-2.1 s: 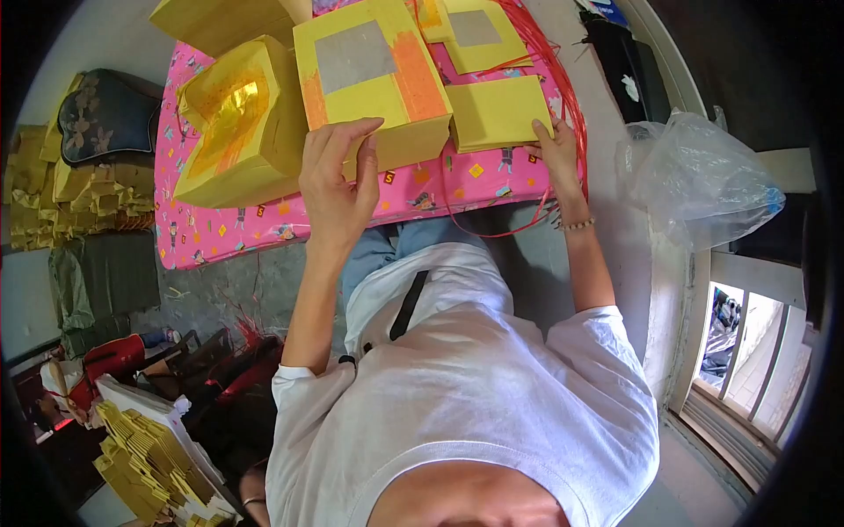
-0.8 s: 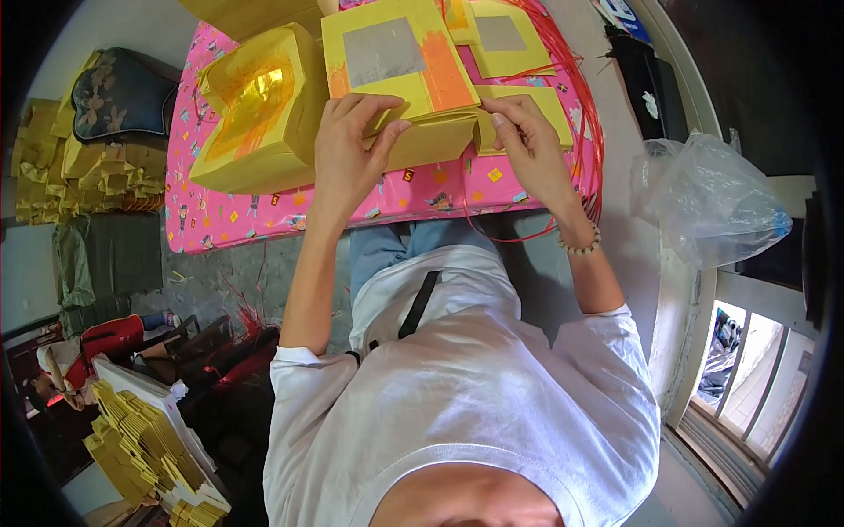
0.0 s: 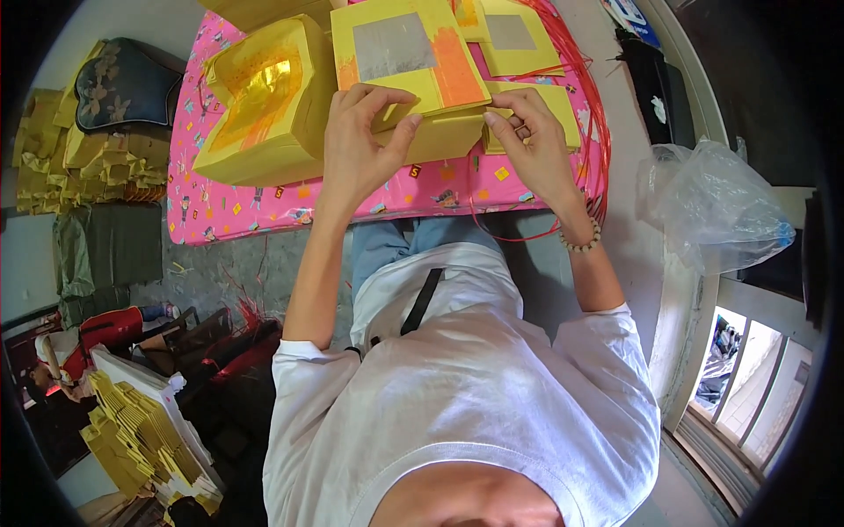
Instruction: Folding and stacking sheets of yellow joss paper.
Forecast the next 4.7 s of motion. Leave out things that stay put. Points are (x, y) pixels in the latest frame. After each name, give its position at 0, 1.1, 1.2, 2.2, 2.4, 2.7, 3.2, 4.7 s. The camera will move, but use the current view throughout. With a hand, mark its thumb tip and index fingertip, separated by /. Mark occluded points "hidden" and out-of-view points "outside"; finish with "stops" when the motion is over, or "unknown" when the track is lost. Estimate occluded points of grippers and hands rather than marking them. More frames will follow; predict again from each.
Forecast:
bunch of yellow joss paper sheets: (401, 57) (398, 46) (396, 45) (404, 57) (413, 47) (419, 43) (417, 36) (422, 53)
left hand: (414, 118)/(405, 102) (423, 112)/(411, 86) (425, 111)/(412, 83) (350, 79)/(329, 55) (375, 63)/(358, 26) (392, 47)/(377, 4) (398, 49)/(388, 23) (399, 48)/(391, 26)
right hand: (490, 117)/(491, 101) (477, 73)/(461, 55) (475, 70)/(458, 53) (442, 67)/outside (429, 79)/outside (426, 72)/(407, 11) (429, 63)/(431, 20) (432, 55)/(430, 37)

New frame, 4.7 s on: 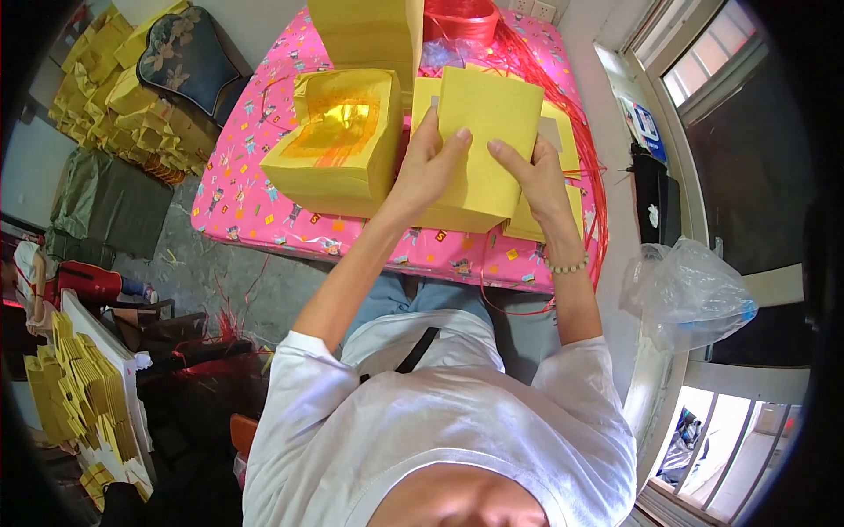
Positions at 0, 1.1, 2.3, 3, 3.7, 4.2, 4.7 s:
bunch of yellow joss paper sheets: (484, 138) (478, 191) (479, 175) (563, 200) (544, 205) (567, 207) (567, 207)
left hand: (471, 129)/(467, 108) (459, 187)/(459, 162) (450, 163)/(450, 145) (463, 173)/(462, 154) (463, 191)/(466, 168) (464, 195)/(460, 176) (463, 188)/(459, 171)
right hand: (492, 142)/(492, 127) (521, 180)/(509, 174) (504, 212)/(504, 201) (595, 214)/(595, 213) (570, 217)/(582, 217) (541, 197)/(544, 188) (527, 197)/(526, 184)

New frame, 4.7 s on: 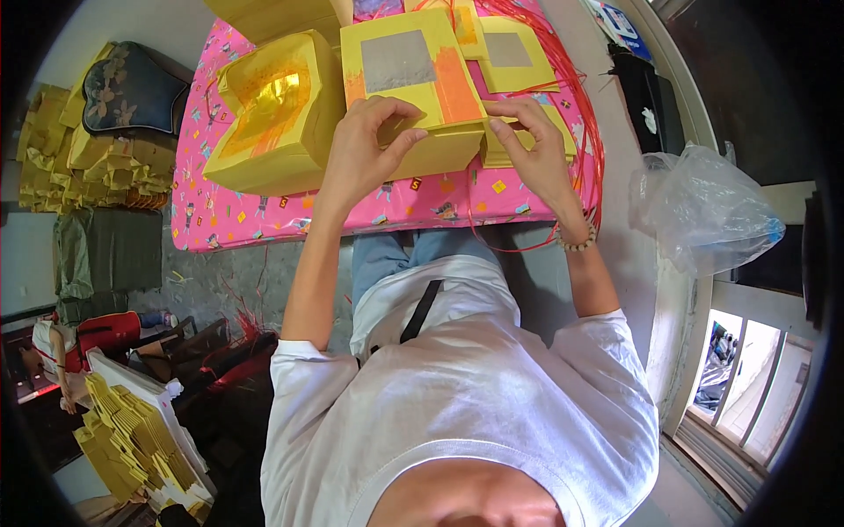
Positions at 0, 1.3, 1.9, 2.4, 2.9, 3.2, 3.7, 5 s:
left hand: (418, 131)/(410, 113) (408, 122)/(408, 117) (407, 123)/(408, 117) (407, 123)/(408, 118) (407, 122)/(403, 119) (424, 125)/(414, 97) (362, 102)/(357, 81) (387, 77)/(381, 53)
right hand: (495, 124)/(491, 109) (446, 116)/(460, 106) (452, 121)/(463, 107) (453, 124)/(462, 108) (462, 109)/(474, 97) (451, 106)/(460, 84) (417, 96)/(445, 13) (423, 87)/(424, 49)

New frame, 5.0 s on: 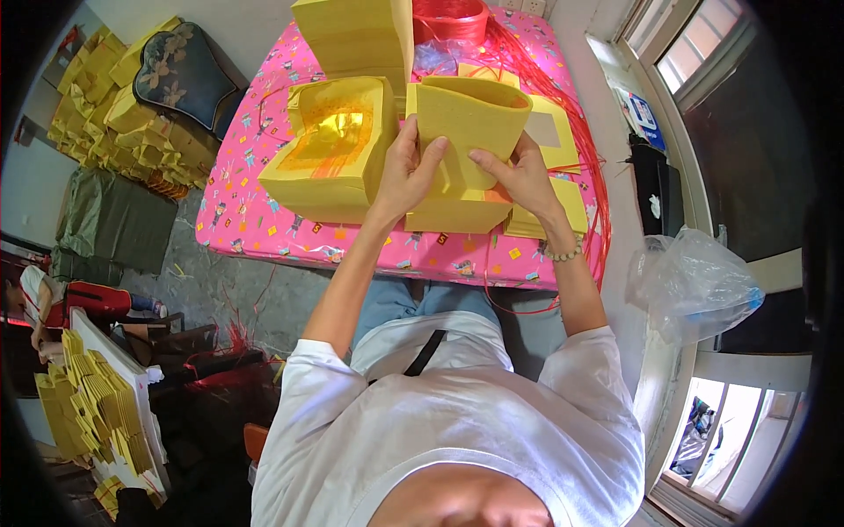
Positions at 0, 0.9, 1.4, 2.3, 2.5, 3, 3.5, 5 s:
bunch of yellow joss paper sheets: (470, 134) (480, 130) (482, 123) (475, 125) (477, 124) (487, 140) (505, 190) (539, 236)
left hand: (446, 139)/(445, 117) (463, 109)/(464, 106) (462, 130)/(464, 110) (458, 135)/(455, 112) (460, 125)/(460, 103) (469, 133)/(469, 115) (479, 180)/(482, 155) (508, 223)/(506, 203)
right hand: (474, 155)/(480, 121) (496, 113)/(485, 111) (491, 129)/(496, 105) (493, 103)/(521, 59) (497, 125)/(514, 97) (498, 142)/(495, 126) (536, 160)/(526, 150) (525, 284)/(523, 269)

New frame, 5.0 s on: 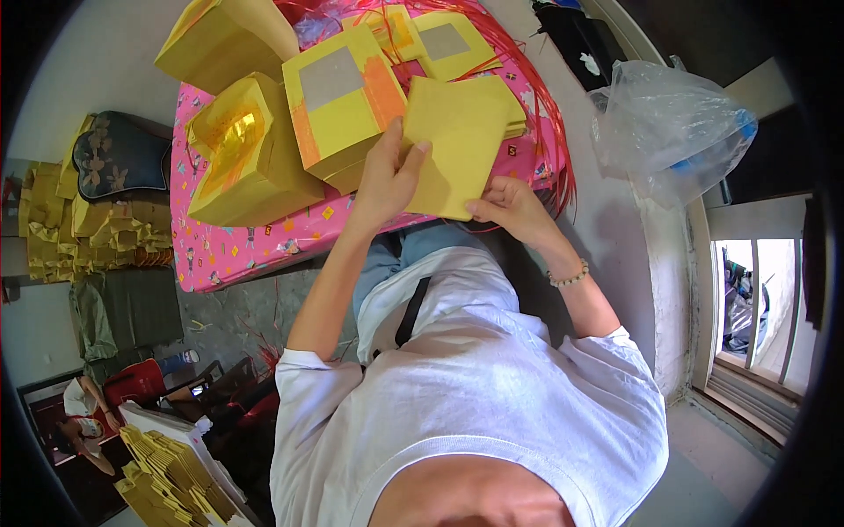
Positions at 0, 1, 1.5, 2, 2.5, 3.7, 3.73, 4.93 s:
bunch of yellow joss paper sheets: (452, 142) (467, 102) (464, 108) (452, 99) (432, 110) stops
left hand: (422, 144)/(416, 126) (450, 173)/(459, 133) (459, 173)/(458, 140) (463, 182)/(460, 139) (373, 147)/(363, 125) (374, 138)/(360, 122) (377, 138)/(362, 121) (374, 134)/(356, 115)
right hand: (473, 198)/(467, 184) (506, 106)/(511, 101) (501, 119)/(517, 106) (491, 91)/(496, 76) (424, 123)/(419, 104) (408, 98)/(414, 94) (407, 95)/(413, 91) (418, 121)/(421, 95)

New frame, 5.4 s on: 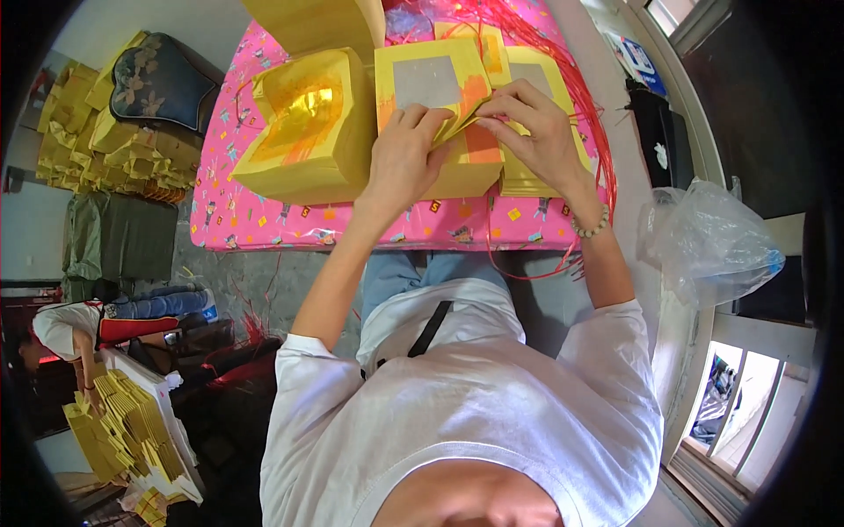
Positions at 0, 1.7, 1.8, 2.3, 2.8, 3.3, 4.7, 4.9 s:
bunch of yellow joss paper sheets: (430, 90) (448, 80) (456, 82) (456, 91) (450, 82) (450, 88) (478, 151) (475, 144)
left hand: (455, 147)/(448, 115) (428, 103)/(405, 64) (428, 104)/(408, 69) (430, 105)/(421, 81) (430, 80)/(425, 58) (434, 70)/(431, 72) (457, 148)/(444, 114) (453, 146)/(437, 109)
right hand: (487, 124)/(490, 114) (449, 125)/(448, 83) (447, 125)/(446, 86) (447, 123)/(448, 94) (453, 93)/(457, 71) (455, 75)/(449, 70) (521, 99)/(506, 99) (507, 125)/(497, 123)

